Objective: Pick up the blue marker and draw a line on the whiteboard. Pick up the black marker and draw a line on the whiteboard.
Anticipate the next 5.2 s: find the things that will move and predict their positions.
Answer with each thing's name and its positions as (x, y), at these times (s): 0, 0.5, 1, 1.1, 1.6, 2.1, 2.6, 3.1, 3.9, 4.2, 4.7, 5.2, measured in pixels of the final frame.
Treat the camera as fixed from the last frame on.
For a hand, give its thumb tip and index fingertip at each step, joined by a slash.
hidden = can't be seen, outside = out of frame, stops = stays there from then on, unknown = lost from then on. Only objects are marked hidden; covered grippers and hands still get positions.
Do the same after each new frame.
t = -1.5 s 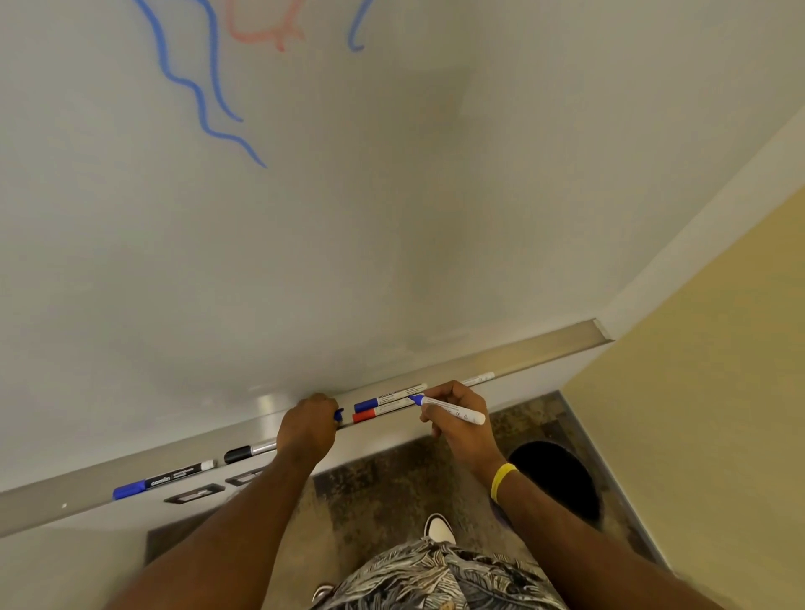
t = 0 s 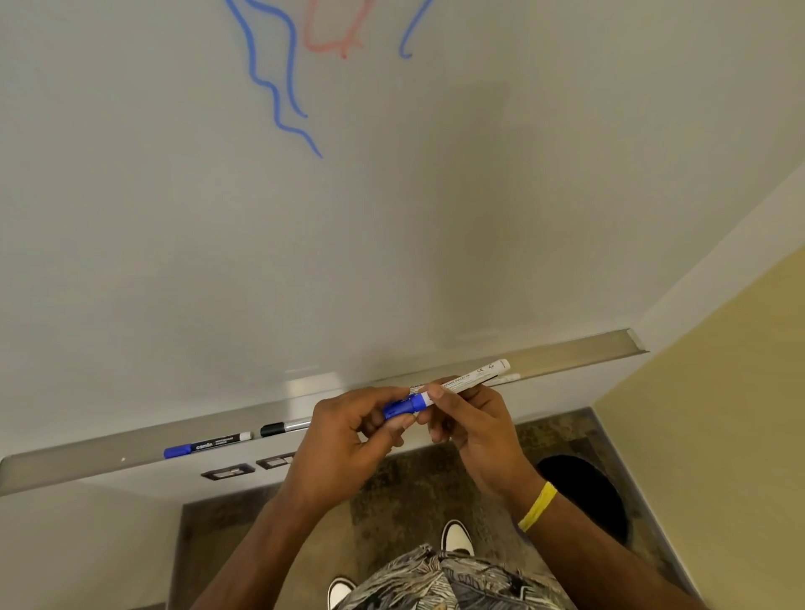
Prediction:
blue marker with white barrel: (453, 386) (488, 387) (510, 386) (514, 395) (561, 456) (640, 500) hidden hidden hidden hidden hidden hidden
blue marker cap: (402, 406) (438, 403) (465, 391) (471, 396) (543, 437) (624, 477) hidden hidden hidden hidden hidden hidden
left hand: (405, 416)/(411, 391) (444, 413)/(452, 386) (470, 403)/(479, 379) (478, 409)/(487, 386) (517, 441)/(518, 418) (547, 430)/(543, 406) (541, 449)/(519, 411) (471, 448)/(449, 407) (309, 504)/(284, 453) (262, 499)/(238, 450) (233, 474)/(217, 431) (247, 445)/(232, 425)
right hand: (436, 390)/(418, 394) (473, 390)/(450, 394) (536, 371)/(550, 350) (517, 395)/(532, 363) (553, 448)/(555, 441) (661, 471)/(675, 453) (624, 491)/(649, 450) (497, 457)/(515, 403) (347, 484)/(346, 419) (308, 462)/(299, 418) (287, 432)/(290, 418) (274, 429)/(281, 420)

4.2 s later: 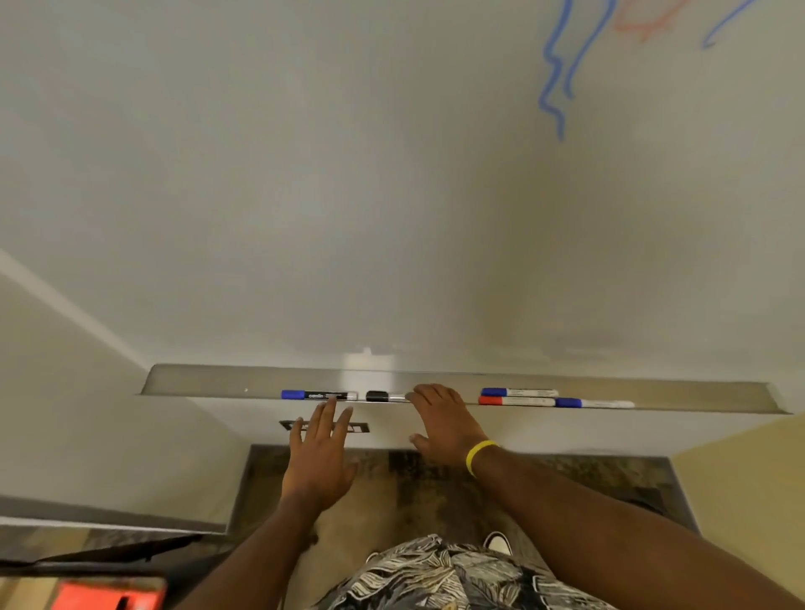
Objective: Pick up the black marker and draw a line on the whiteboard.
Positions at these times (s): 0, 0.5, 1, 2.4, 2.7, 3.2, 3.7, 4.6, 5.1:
black marker with white barrel: (396, 397) (394, 397) (394, 395) (487, 415) (529, 412) (531, 414) (533, 414) (523, 296) (526, 171)
black marker cap: (377, 396) (377, 395) (374, 392) (472, 406) (447, 388) (463, 396) (466, 398) (474, 397) (474, 397)
left hand: (362, 458)/(346, 408) (341, 428)/(332, 385) (361, 405)/(346, 383) (469, 396)/(474, 411) (454, 389)/(453, 388) (461, 394)/(465, 392) (454, 396)/(456, 387) (457, 192)/(444, 127) outside
right hand: (411, 435)/(407, 392) (390, 403)/(392, 390) (383, 396)/(389, 390) (480, 407)/(490, 428) (516, 400)/(520, 416) (527, 410)/(524, 408) (528, 411)/(525, 409) (526, 300)/(499, 285) (526, 127)/(554, 82)

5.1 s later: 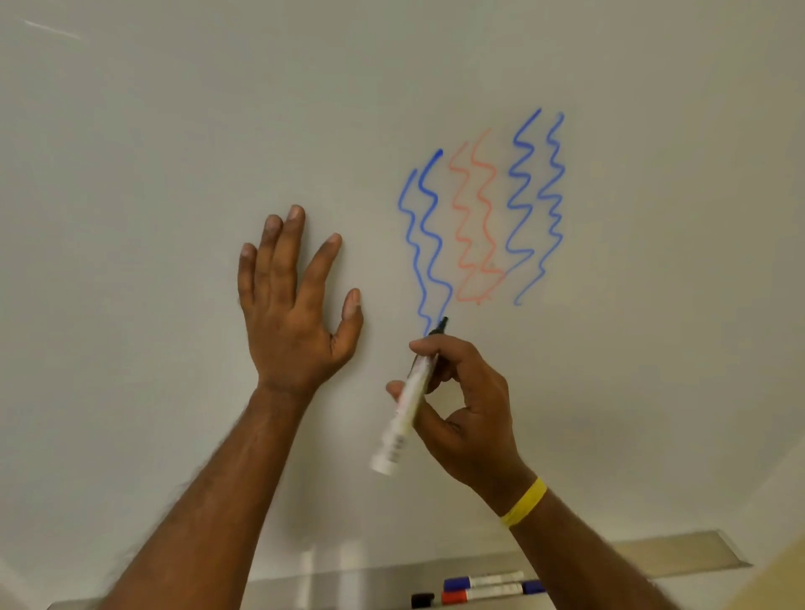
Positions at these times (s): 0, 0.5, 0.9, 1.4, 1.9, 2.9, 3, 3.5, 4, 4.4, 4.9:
black marker with white barrel: (410, 396) (411, 270) (413, 302) (439, 356) (440, 404) (405, 310) (404, 319) (414, 384) (426, 425) (505, 477) (531, 547)
left hand: (348, 284)/(326, 234) (350, 287)/(328, 234) (349, 290)/(325, 238) (347, 291)/(326, 241) (345, 293)/(325, 243) (344, 294)/(322, 244) (344, 295)/(322, 245) (342, 299)/(321, 250) (340, 301)/(322, 252) (357, 391)/(341, 345) (430, 553)/(428, 498)
right hand: (397, 378)/(410, 350) (378, 227)/(390, 219) (379, 264)/(389, 254) (403, 323)/(410, 319) (402, 368)/(412, 361) (362, 277)/(379, 281) (364, 291)/(381, 294) (384, 350)/(403, 358) (401, 393)/(417, 399) (463, 457)/(469, 453) (493, 532)/(496, 530)

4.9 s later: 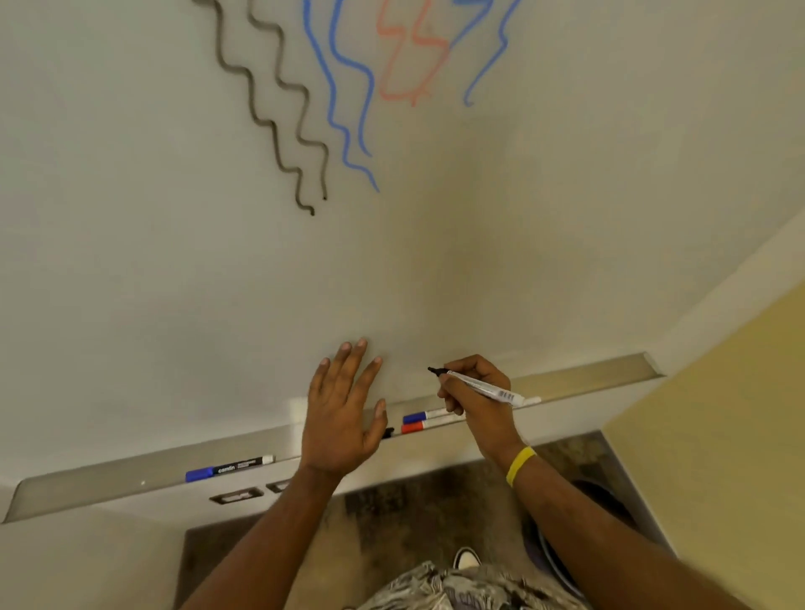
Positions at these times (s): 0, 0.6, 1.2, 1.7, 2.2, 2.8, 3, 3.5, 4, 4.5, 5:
black marker with white barrel: (478, 385) (508, 413) (501, 410) (492, 412) (501, 426) (524, 428) (527, 429) (527, 420) (508, 409) (504, 396) (499, 398)
black marker cap: (387, 433) (388, 433) (393, 418) (435, 421) (471, 435) (493, 436) (498, 437) (499, 429) (484, 413) (485, 399) (482, 402)
left hand: (382, 400)/(378, 353) (392, 442)/(395, 420) (394, 422)/(400, 415) (431, 429)/(435, 416) (460, 439)/(467, 426) (482, 437)/(492, 429) (487, 437)/(500, 431) (488, 429)/(501, 422) (478, 414)/(482, 411) (446, 396)/(448, 396) (413, 420)/(416, 417)
right hand: (443, 376)/(445, 374) (484, 407)/(482, 406) (477, 406)/(471, 410) (469, 404)/(460, 415) (481, 420)/(470, 431) (497, 422)/(495, 437) (499, 424)/(499, 440) (502, 417)/(497, 430) (499, 419)/(493, 404) (495, 399)/(488, 386) (494, 398)/(488, 392)

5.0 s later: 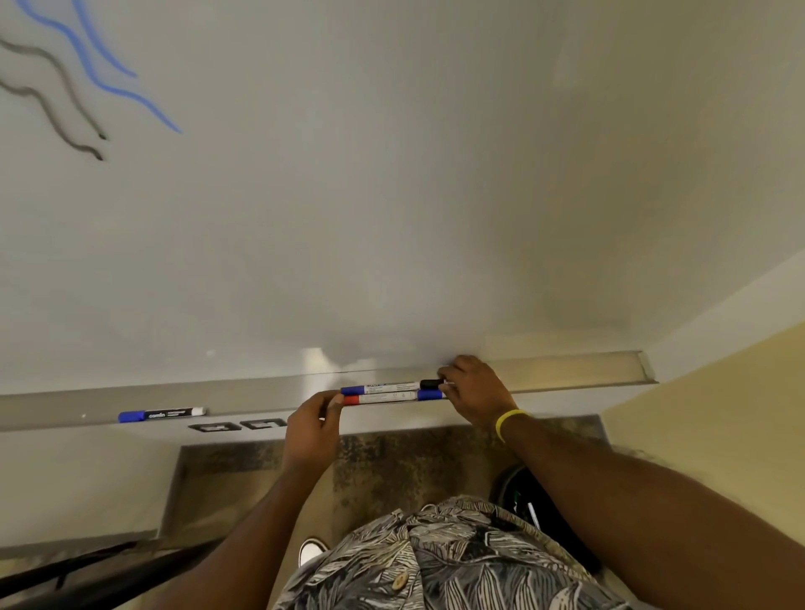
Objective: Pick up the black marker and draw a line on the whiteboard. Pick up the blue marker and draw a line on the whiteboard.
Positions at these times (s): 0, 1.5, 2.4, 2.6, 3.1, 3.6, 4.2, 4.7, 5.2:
blue marker with black label: (162, 414) (162, 414) (165, 413) (162, 413) (214, 434) (286, 454) (314, 435) (353, 425) (369, 427)
blue marker cap: (132, 416) (132, 416) (136, 416) (130, 418) (186, 437) (264, 455) (293, 434) (277, 406) (290, 405)
left hand: (339, 396)/(345, 393) (178, 468)/(160, 420) (143, 448)/(135, 404) (134, 436)/(131, 402) (189, 438)/(204, 427) (264, 457)/(281, 444) (289, 443)/(309, 429) (289, 406)/(294, 401) (301, 401)/(304, 398)
right hand: (442, 382)/(441, 373) (223, 477)/(238, 400) (171, 418)/(179, 403) (167, 413)/(177, 405) (207, 437)/(220, 431) (267, 455)/(287, 454) (293, 433)/(319, 438) (334, 421)/(353, 428) (354, 424)/(367, 435)

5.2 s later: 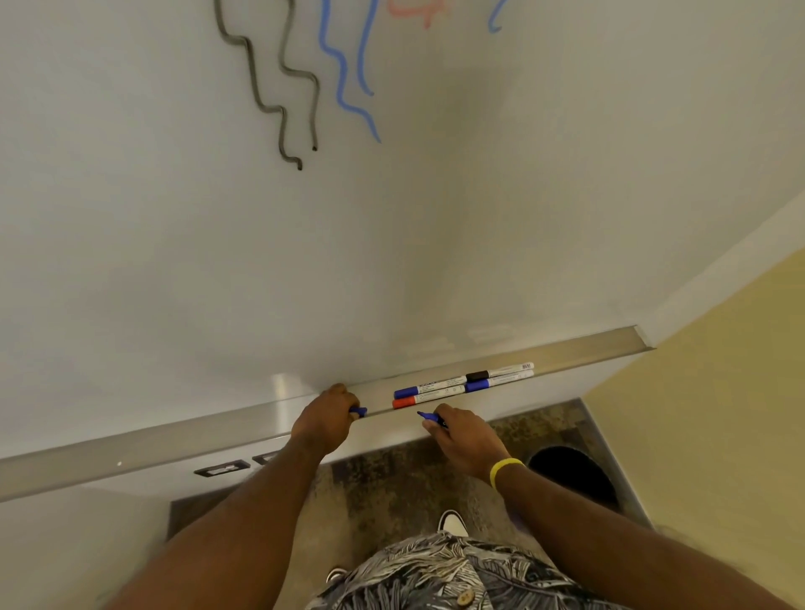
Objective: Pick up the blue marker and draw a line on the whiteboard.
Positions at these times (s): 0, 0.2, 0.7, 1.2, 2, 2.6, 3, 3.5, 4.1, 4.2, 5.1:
blue marker with black label: (439, 420) (441, 423) (422, 409) (361, 338) (160, 116) outside (187, 43) (272, 183) (305, 274) (320, 279) outside
left hand: (361, 409)/(359, 407) (355, 412)/(354, 406) (338, 414)/(328, 386) (298, 315)/(247, 253) (117, 36)/outside (109, 30)/outside (99, 28)/outside (98, 33)/outside (92, 35)/outside (90, 35)/outside (99, 48)/outside
right hand: (425, 420)/(436, 428) (428, 423)/(439, 429) (410, 408)/(408, 406) (344, 335)/(341, 320) (124, 84)/(96, 16) outside outside (231, 138)/(256, 152) (281, 243)/(305, 252) (281, 255)/(303, 256) outside

